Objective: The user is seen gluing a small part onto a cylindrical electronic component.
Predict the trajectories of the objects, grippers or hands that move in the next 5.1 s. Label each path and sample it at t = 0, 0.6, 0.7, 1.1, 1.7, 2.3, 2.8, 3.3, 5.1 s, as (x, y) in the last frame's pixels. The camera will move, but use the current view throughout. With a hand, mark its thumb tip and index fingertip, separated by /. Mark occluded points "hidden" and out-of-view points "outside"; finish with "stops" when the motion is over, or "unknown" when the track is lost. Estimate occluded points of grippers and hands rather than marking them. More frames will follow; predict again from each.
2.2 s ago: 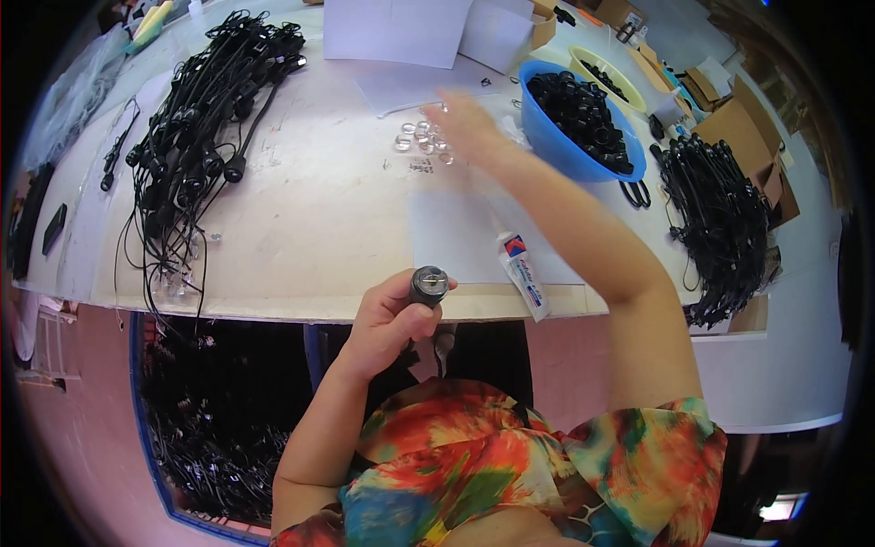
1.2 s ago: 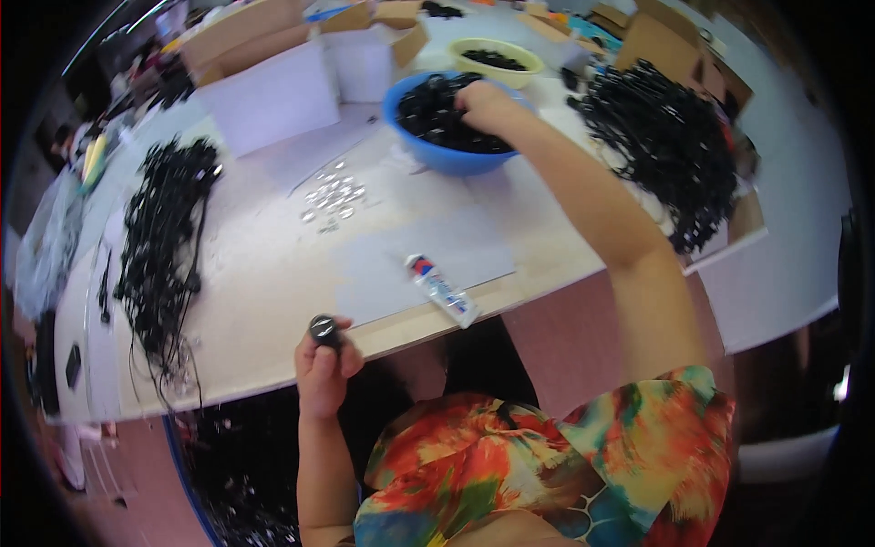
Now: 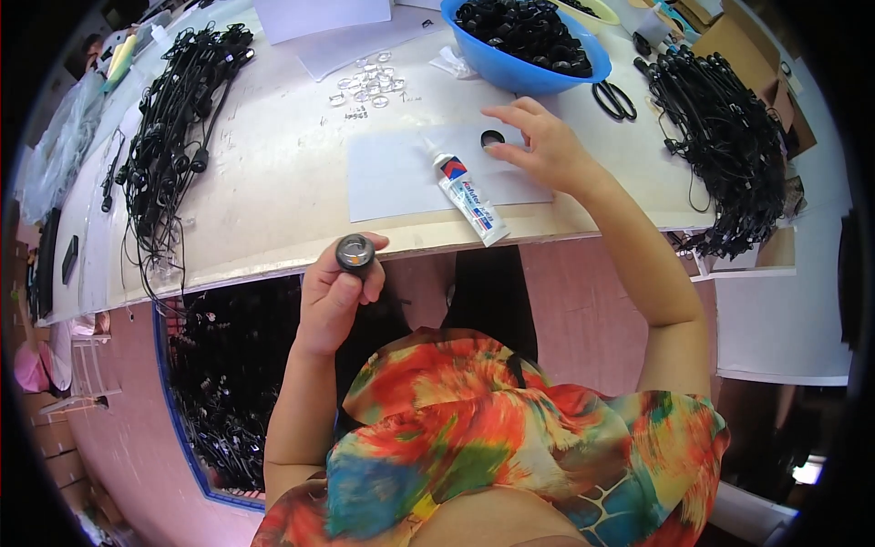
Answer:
black gooseneck lamp with cylindrical head: (355, 254) (378, 267) (389, 264) (423, 267) (426, 290) (430, 293) (425, 292) (307, 236) hidden
black round lens cap: (492, 139) (496, 150) (495, 149) (442, 259) (437, 286) (446, 283) (437, 280) (291, 210) hidden
left hand: (349, 279)/(381, 238) (380, 291)/(402, 254) (390, 284)/(413, 249) (421, 287)/(437, 264) (433, 303)/(446, 278) (449, 314)/(452, 282) (450, 309)/(446, 280) (287, 252)/(341, 221) (320, 190)/(333, 168)
right hand: (499, 144)/(493, 124) (503, 155)/(500, 125) (504, 156)/(498, 133) (463, 271)/(432, 232) (461, 293)/(421, 265) (465, 306)/(452, 259) (445, 298)/(450, 262) (422, 324)/(400, 273) unknown

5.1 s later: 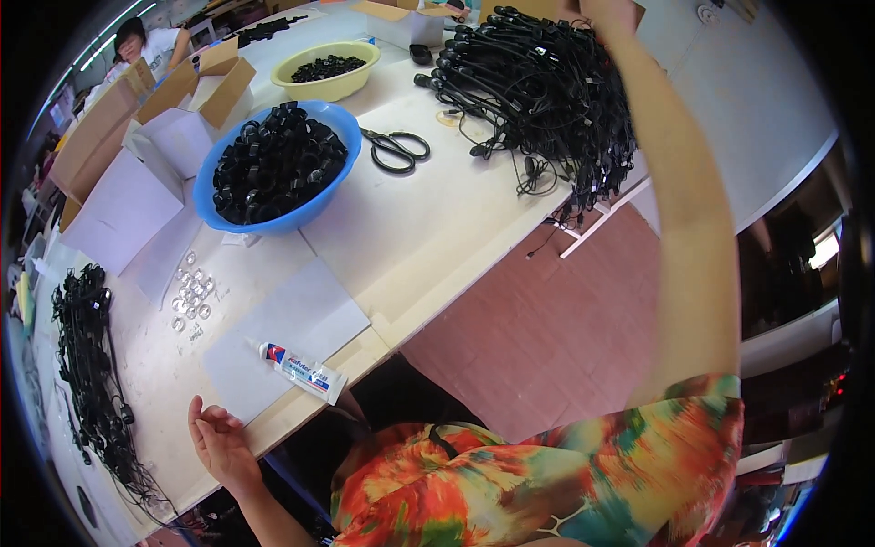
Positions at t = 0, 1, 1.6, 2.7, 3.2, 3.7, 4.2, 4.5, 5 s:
black gooseneck lamp with cylindrical head and wired LED: hidden hidden hidden hidden outside (201, 527) (211, 494) (202, 499) outside
left hand: (199, 423)/(197, 397) (151, 441)/(149, 417) (83, 436)/(91, 449) unknown
right hand: outside (237, 433)/(233, 436) (151, 441)/(143, 438) (150, 464)/(138, 462) (270, 528)/(263, 514) (327, 492)/(336, 484) (328, 459)/(338, 448) (342, 457)/(322, 437) (358, 426)/(343, 423)

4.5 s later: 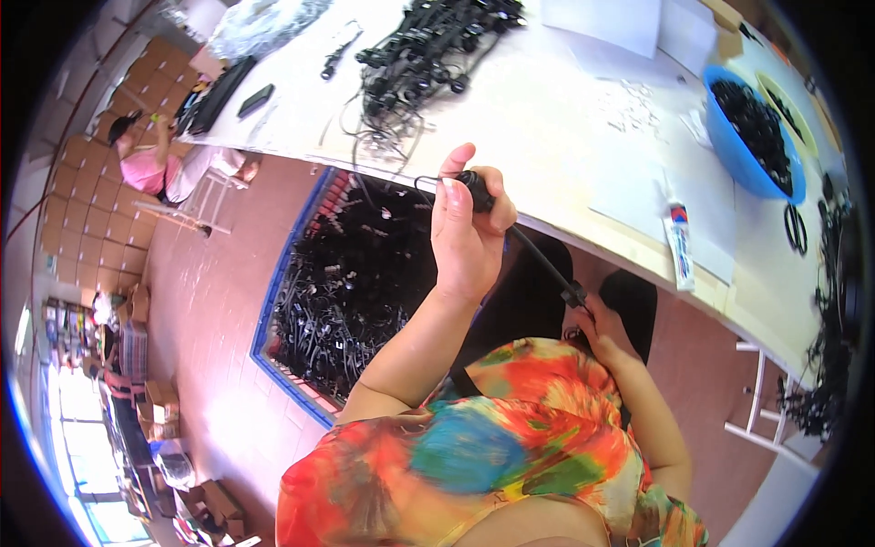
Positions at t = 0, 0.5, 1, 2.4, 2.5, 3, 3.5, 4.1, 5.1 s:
black gooseneck lamp with cylindrical head and wired LED: (473, 191) (393, 174) (578, 295) (573, 316) (576, 317) (589, 321) (599, 312) (603, 298) (589, 280)
left hand: (444, 186)/(469, 149) (362, 168)/(391, 133) (590, 311)/(597, 282) (564, 313)/(566, 312) (567, 315)/(567, 315) (586, 317)/(587, 318) (592, 318)/(594, 316) (599, 302)/(599, 301) (600, 316)/(610, 279)
right hand: (570, 322)/(577, 295) (576, 322)/(574, 306) (586, 258)/(592, 218) (600, 316)/(600, 315) (604, 315)/(602, 316) (599, 327)/(595, 332) (612, 310)/(614, 301) (619, 321)/(616, 309) (646, 318)/(645, 311)

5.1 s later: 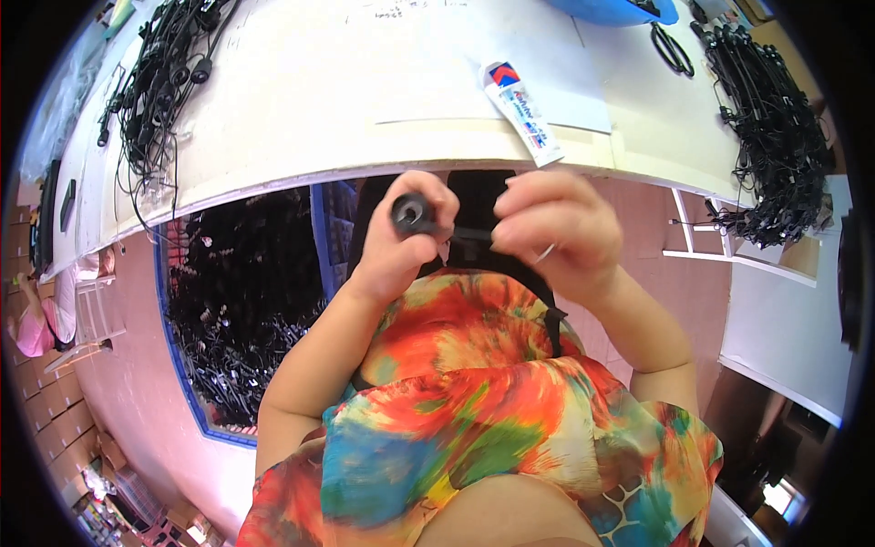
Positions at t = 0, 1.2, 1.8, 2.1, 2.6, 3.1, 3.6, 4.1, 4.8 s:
black gooseneck lamp with cylindrical head and wired LED: (413, 215) (396, 222) (415, 232) (412, 231) (421, 247) (396, 227) (397, 235) (407, 248) (409, 254)
white glue tube: (521, 112) (455, 229) (503, 157) (508, 168) (500, 184) (460, 226) (463, 246) (467, 256) (467, 265)
left hand: (445, 257)/(446, 197) (448, 222)/(444, 203) (466, 236)/(460, 216) (464, 227)/(460, 216) (469, 249)/(460, 241) (448, 210)/(438, 184) (451, 230)/(451, 213) (456, 248)/(451, 230) (457, 255)/(453, 239)
right hand: (510, 233)/(504, 227) (446, 217)/(476, 214) (498, 145)/(506, 149) (473, 228)/(467, 202) (492, 183)/(484, 184) (465, 203)/(468, 217) (451, 229)/(473, 220) (449, 240)/(477, 232) (452, 249)/(485, 248)

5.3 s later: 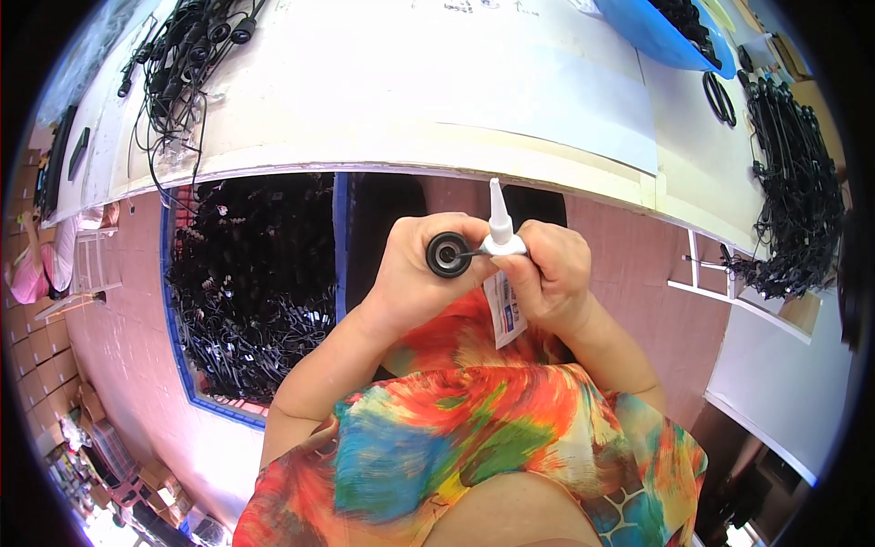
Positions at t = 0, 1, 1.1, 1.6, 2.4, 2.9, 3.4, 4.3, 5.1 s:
black gooseneck lamp with cylindrical head and wired LED: (448, 254) (453, 228) (449, 225) (454, 255) (460, 265) (458, 257) (455, 247) (479, 235) (467, 245)
white glue tube: (503, 278) (520, 233) (512, 248) (510, 274) (512, 281) (511, 278) (509, 271) (613, 297) (569, 328)
left hand: (496, 261)/(496, 244) (516, 236)/(514, 205) (514, 231)/(514, 203) (500, 267)/(506, 246) (503, 277)/(505, 261) (504, 270)/(503, 255) (505, 263)/(506, 244) (509, 250)/(522, 200) (501, 258)/(517, 206)
right hand: (495, 255)/(521, 261) (530, 218)/(538, 223) (519, 234)/(532, 236) (495, 264)/(533, 268) (501, 270)/(536, 278) (498, 264)/(529, 272) (499, 254)/(527, 263) (602, 256)/(583, 292) (526, 279)/(520, 315)

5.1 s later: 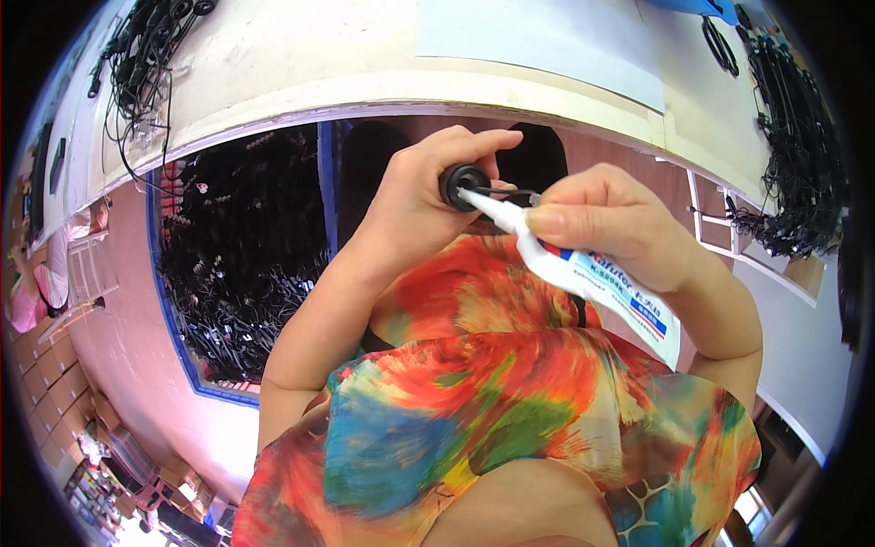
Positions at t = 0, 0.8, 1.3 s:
black gooseneck lamp with cylindrical head and wired LED: (465, 186) (451, 173) (404, 172)
white glue tube: (591, 273) (578, 103) (605, 88)
left hand: (505, 199)/(519, 141) (503, 200)/(500, 149) (423, 225)/(437, 134)
right hand: (538, 216)/(534, 259) (563, 48)/(571, 70) (563, 262)/(561, 253)

